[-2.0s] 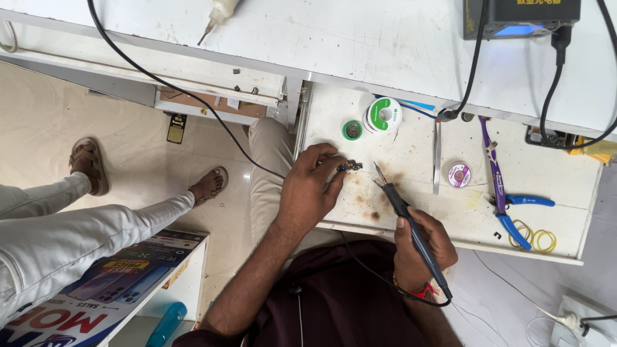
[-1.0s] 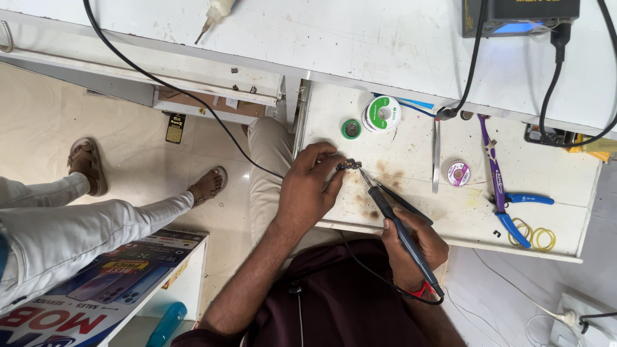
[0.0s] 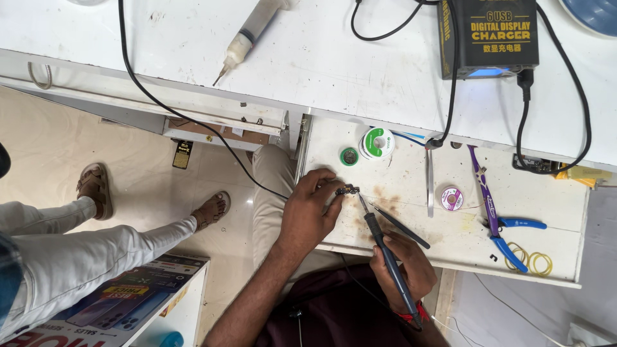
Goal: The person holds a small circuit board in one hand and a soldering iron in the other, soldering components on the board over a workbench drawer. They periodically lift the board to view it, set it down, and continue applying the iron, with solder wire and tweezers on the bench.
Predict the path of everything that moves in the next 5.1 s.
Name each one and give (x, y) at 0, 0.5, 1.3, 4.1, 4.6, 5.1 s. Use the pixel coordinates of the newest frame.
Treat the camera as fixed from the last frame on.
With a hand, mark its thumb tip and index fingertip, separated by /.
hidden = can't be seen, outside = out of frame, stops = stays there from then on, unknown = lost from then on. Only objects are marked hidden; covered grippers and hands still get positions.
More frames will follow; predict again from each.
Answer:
soldering iron with blue-grey handle: (388, 256) (396, 269) (394, 290) hidden (420, 249) (387, 248)
left hand: (341, 200)/(340, 186) (340, 200)/(339, 186) (340, 201)/(340, 188) (347, 185)/(345, 173) (343, 191)/(345, 178) (338, 194)/(336, 180)
right hand: (376, 246)/(389, 237) (382, 265)/(399, 255) (369, 285)/(389, 265) unknown

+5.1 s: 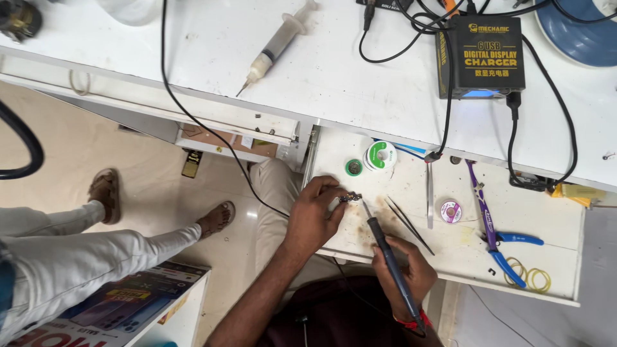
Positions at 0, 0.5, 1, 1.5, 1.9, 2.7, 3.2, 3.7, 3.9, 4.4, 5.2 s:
soldering iron with blue-grey handle: (390, 260) (390, 253) (389, 253) (389, 253) (392, 253) (394, 255) stops

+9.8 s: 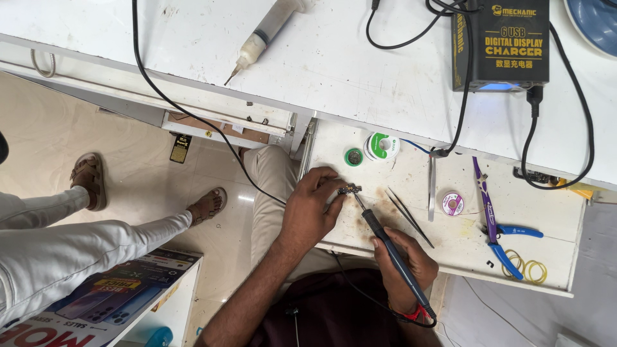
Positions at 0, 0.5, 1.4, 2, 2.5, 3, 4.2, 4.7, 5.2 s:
small dark circuit board: (350, 189) (350, 189) (352, 193) (353, 202) (354, 200) (353, 198) stops
soldering iron with blue-grey handle: (392, 252) (393, 251) (400, 256) (400, 255) (400, 254) (399, 249) (404, 244) (405, 247) (409, 258)
right hand: (377, 239)/(390, 226) (378, 239)/(392, 227) (385, 238)/(394, 224) (386, 238)/(397, 224) (388, 235)/(400, 222) (387, 233)/(399, 218) (388, 226)/(401, 216) (388, 227)/(401, 216) (393, 237)/(409, 234)

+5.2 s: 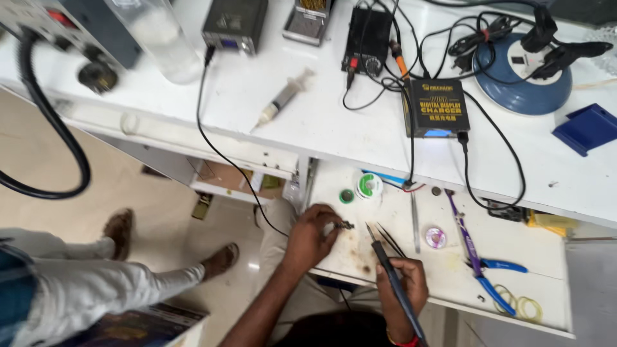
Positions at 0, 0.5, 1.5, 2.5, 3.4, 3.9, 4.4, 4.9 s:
small dark circuit board: (344, 225) (344, 225) (344, 230) (342, 233) (362, 261) (374, 270) (377, 276) (380, 281)
soldering iron with blue-grey handle: (392, 279) (379, 283) (404, 293) (387, 295) (389, 294) (390, 296) stops
left hand: (339, 230)/(340, 220) (339, 231)/(337, 220) (340, 237)/(337, 228) (337, 242)/(334, 233) (351, 269)/(347, 258) (361, 280)/(358, 267) (363, 285)/(363, 272) (367, 290)/(366, 275)
right hand: (378, 260)/(391, 256) (364, 268)/(376, 265) (389, 277)/(402, 277) (375, 280)/(390, 278) (377, 282)/(393, 280) stops

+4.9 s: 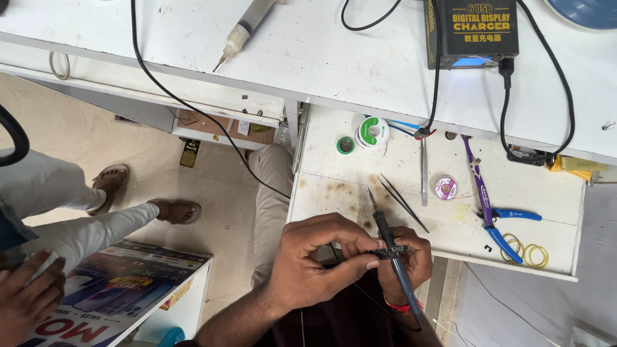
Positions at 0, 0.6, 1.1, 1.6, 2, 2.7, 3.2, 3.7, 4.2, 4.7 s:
small dark circuit board: (389, 252) (389, 251) (367, 236) (373, 255) (375, 255) (339, 180) (334, 188) stops
soldering iron with blue-grey handle: (394, 255) (395, 256) (395, 253) (394, 253) (394, 253) (394, 248) (389, 254) (373, 254) stops
left hand: (372, 262)/(372, 246) (371, 260)/(372, 246) (357, 254)/(355, 247) (356, 273)/(361, 270) (358, 276)/(359, 272) (332, 196)/(337, 190) (332, 200)/(326, 174) (330, 200)/(329, 182) stops
right hand: (380, 239)/(400, 237) (381, 239)/(400, 237) (381, 237)/(399, 235) (379, 237)/(399, 235) (379, 236)/(398, 235) (382, 233)/(399, 233) (376, 236)/(392, 236) (358, 235)/(373, 234) stops

